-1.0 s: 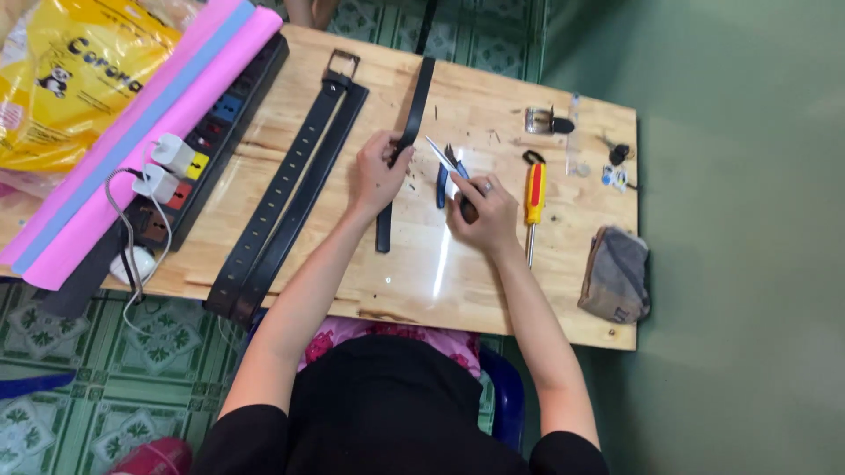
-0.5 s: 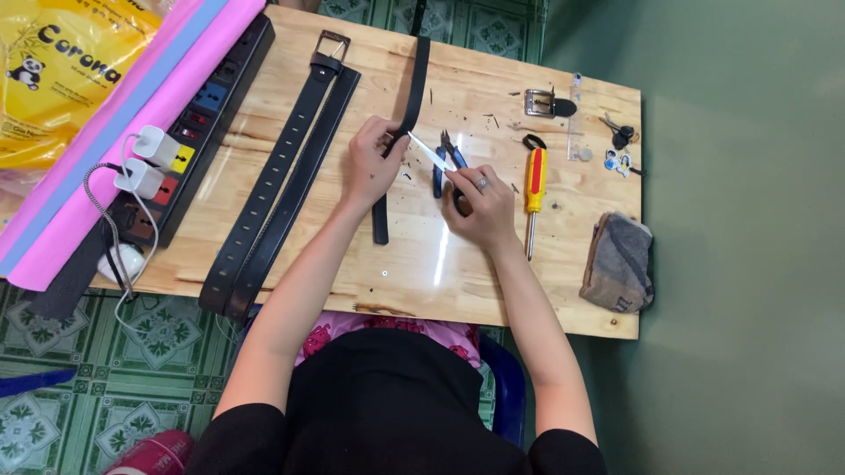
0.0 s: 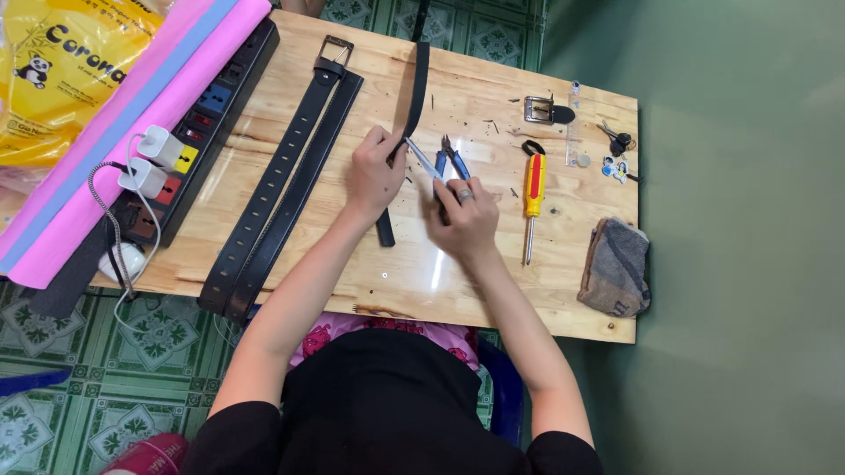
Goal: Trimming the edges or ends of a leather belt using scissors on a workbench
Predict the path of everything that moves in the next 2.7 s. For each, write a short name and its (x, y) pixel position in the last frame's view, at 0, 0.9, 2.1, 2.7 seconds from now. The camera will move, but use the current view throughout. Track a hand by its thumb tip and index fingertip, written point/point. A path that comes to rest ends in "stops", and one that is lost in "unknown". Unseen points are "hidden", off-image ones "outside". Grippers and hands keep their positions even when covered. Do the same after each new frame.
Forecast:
black-handled scissors: (434, 175) (445, 183) (450, 170) (451, 170)
right hand: (438, 201)/(432, 184) (464, 180)/(448, 173) (452, 191)/(453, 173) (457, 194)/(458, 185)

